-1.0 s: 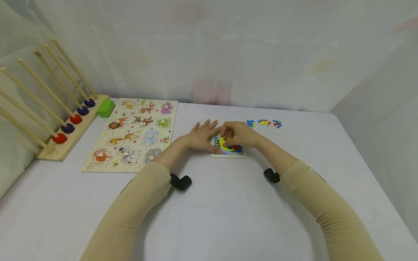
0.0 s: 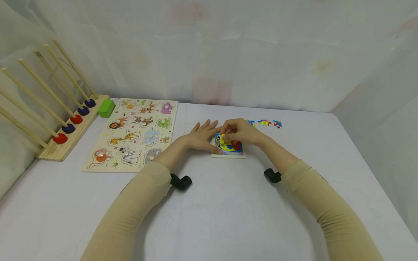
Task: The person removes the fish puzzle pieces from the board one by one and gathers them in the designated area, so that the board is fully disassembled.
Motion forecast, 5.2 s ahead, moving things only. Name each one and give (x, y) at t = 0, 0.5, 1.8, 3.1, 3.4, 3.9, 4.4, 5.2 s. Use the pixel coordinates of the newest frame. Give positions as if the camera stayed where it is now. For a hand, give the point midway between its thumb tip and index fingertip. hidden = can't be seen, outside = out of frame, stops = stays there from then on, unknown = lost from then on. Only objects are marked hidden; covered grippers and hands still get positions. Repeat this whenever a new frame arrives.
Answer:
blue and yellow fish-eye puzzle piece: (220, 138) (235, 119) (251, 129) (253, 132) (253, 132) (252, 132) (252, 132) hidden
right hand: (218, 136) (232, 117) (249, 126) (252, 130) (251, 129) (247, 119) (229, 124) (224, 142)

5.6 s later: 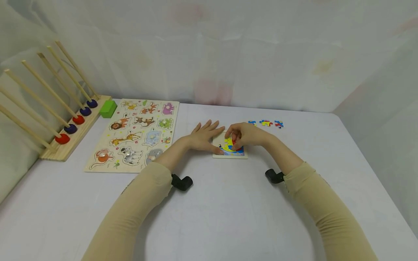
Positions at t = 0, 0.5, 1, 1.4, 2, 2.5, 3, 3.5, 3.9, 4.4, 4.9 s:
yellow fish-body puzzle piece with blue fin: (229, 144) (229, 144) (229, 144) (229, 143) (229, 143) (229, 143) (229, 143) (229, 143) (229, 143) (230, 140) (238, 128)
right hand: (225, 144) (225, 144) (225, 145) (225, 145) (225, 145) (225, 144) (225, 143) (226, 142) (225, 142) (225, 139) (234, 125)

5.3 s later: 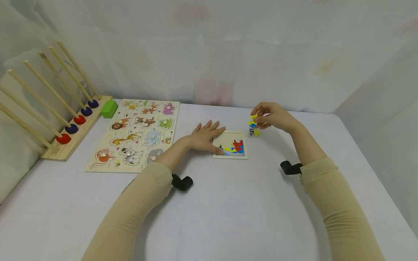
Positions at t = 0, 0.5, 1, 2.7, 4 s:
yellow fish-body puzzle piece with blue fin: (253, 121) (264, 123) (267, 129) (267, 133) hidden
right hand: (249, 118) (260, 119) (263, 125) (263, 121) (233, 136)

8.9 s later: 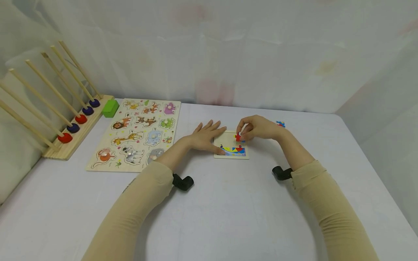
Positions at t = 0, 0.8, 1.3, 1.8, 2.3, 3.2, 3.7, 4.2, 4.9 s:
red fish-tail puzzle piece: (240, 138) (266, 125) (280, 128) (283, 132) stops
right hand: (235, 136) (261, 123) (277, 126) (280, 129) (280, 131) (280, 132) (268, 123) (242, 129) (221, 143)

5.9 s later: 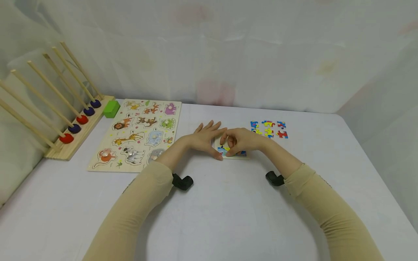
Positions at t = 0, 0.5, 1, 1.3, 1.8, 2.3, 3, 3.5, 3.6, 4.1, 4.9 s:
light blue corner puzzle piece with red spot: (221, 151) (222, 150) (222, 150) (222, 150) (222, 150) (222, 149) (236, 135) (249, 135) (251, 136) (255, 142) (256, 144)
right hand: (220, 150) (220, 150) (219, 149) (219, 149) (219, 147) (220, 146) (235, 130) (248, 130) (250, 131) (254, 137) (253, 140)

